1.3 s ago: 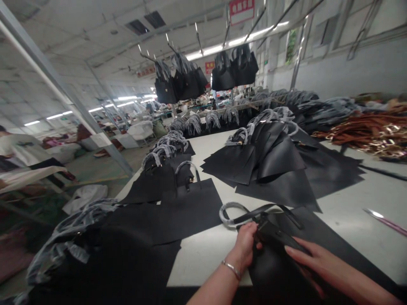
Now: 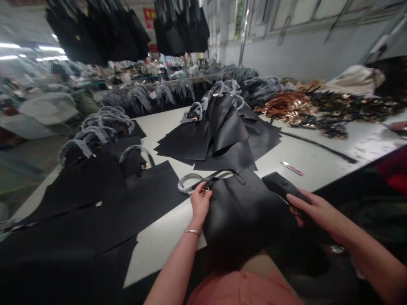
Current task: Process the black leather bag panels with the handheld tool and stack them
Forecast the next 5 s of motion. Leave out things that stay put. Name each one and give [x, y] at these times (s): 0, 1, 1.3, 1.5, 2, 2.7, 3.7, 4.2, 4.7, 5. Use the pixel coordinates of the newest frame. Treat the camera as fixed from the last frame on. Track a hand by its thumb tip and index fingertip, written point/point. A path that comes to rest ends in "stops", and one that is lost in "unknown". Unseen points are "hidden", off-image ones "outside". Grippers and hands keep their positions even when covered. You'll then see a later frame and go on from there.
black handheld tool with hose: [284, 189] [303, 201] [309, 198] [316, 204] [316, 205] [291, 187] [311, 200] [314, 196] [310, 191] [304, 200]
black leather bag panel with handle: [240, 212] [229, 197] [226, 195] stops
left hand: [210, 192]/[205, 182] [237, 172]/[239, 165] [271, 184]/[271, 184] [274, 184]/[272, 185] [275, 182]/[269, 185] [262, 185]/[264, 182] [272, 182]/[272, 185] [269, 180]/[268, 184] [270, 180]/[269, 182] [264, 188]/[267, 183]
right hand: [285, 196]/[287, 204] [302, 199]/[296, 196] [310, 199]/[306, 195] [320, 206]/[316, 201] [318, 207]/[313, 201] [285, 177]/[283, 185] [312, 198]/[307, 194] [317, 195]/[312, 191] [312, 192]/[307, 188] [302, 195]/[295, 197]

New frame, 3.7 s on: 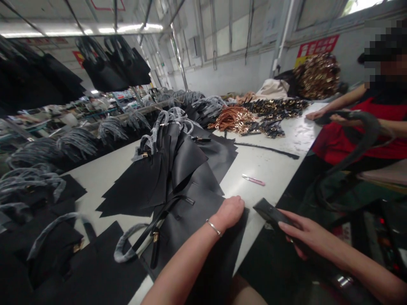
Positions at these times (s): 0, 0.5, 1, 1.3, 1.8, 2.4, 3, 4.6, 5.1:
black handheld tool with hose: [277, 220] [279, 215] [272, 211] [272, 223] [262, 217] [267, 211] [260, 214] [262, 212] [247, 223]
black leather bag panel with handle: [197, 246] [197, 243] [196, 245] [196, 246] [197, 245] [209, 247] [205, 245] [207, 234] [213, 197]
left hand: [240, 206]/[241, 209] [237, 205]/[237, 210] [237, 205]/[237, 208] [234, 217]/[235, 210] [234, 217]/[232, 209] [183, 206]/[181, 198] [193, 211]/[185, 203] [181, 200]/[180, 200] [150, 198]/[158, 184]
right hand: [277, 221]/[273, 210] [279, 217]/[276, 206] [273, 217]/[270, 205] [267, 221]/[263, 220] [256, 211]/[260, 220] [266, 215]/[266, 204] [253, 204]/[254, 211] [266, 216]/[262, 206] unknown

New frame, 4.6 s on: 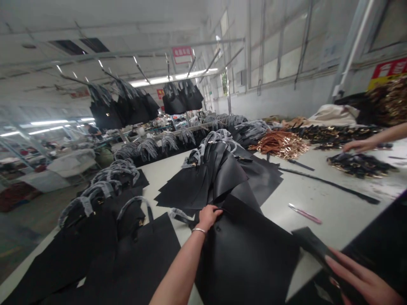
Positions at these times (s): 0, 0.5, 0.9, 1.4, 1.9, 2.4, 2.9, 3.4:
black handheld tool with hose: [318, 252] [297, 256] [280, 260] [257, 265] [243, 256] [256, 301] [258, 247] [249, 237]
black leather bag panel with handle: [245, 254] [270, 208] [273, 288] [266, 288] [259, 281] [260, 282] [263, 284] [256, 278]
left hand: [222, 210]/[221, 210] [217, 195]/[222, 187] [215, 290]/[223, 274] [231, 274]/[230, 263] [229, 272]/[226, 267] [228, 268]/[228, 262] [226, 264]/[229, 262] [225, 264]/[231, 262]

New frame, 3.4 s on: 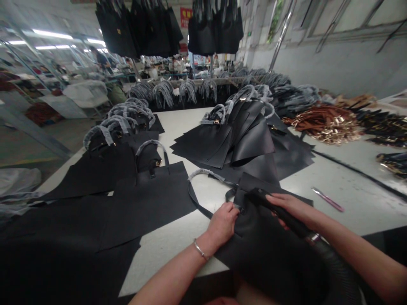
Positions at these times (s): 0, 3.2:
black handheld tool with hose: [268, 202] [336, 260]
black leather bag panel with handle: [264, 233] [252, 239]
left hand: [236, 215]/[242, 215] [219, 202]/[222, 196]
right hand: [265, 195]/[263, 199] [338, 271]/[329, 253]

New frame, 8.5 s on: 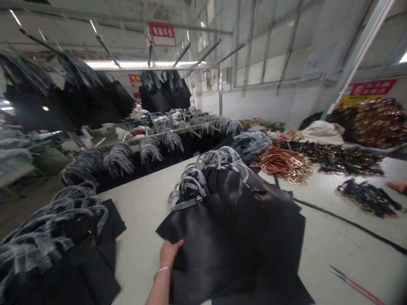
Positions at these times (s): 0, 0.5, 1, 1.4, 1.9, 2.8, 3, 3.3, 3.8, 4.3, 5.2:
stack of black leather bag panels: [213, 250] outside outside stops

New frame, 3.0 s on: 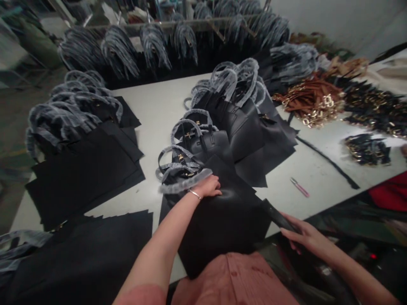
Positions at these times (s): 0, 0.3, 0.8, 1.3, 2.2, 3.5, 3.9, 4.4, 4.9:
black handheld tool with hose: [280, 220] [277, 245] [273, 234] [282, 212] [281, 212] [286, 203] [287, 208] [291, 198] [281, 193]
left hand: [223, 194]/[219, 191] [224, 183]/[220, 182] [244, 223]/[245, 207] [245, 222]/[245, 207] [256, 192]/[251, 194] [263, 181]/[266, 182] [267, 184]/[264, 186] [270, 177]/[269, 180] [253, 183]/[260, 179]
right hand: [281, 227]/[275, 212] [282, 252]/[273, 234] [275, 241]/[268, 227] [280, 218]/[280, 207] [281, 217]/[280, 208] [289, 207]/[285, 200] [292, 213]/[288, 208] [293, 200]/[291, 199] [279, 191]/[276, 188]

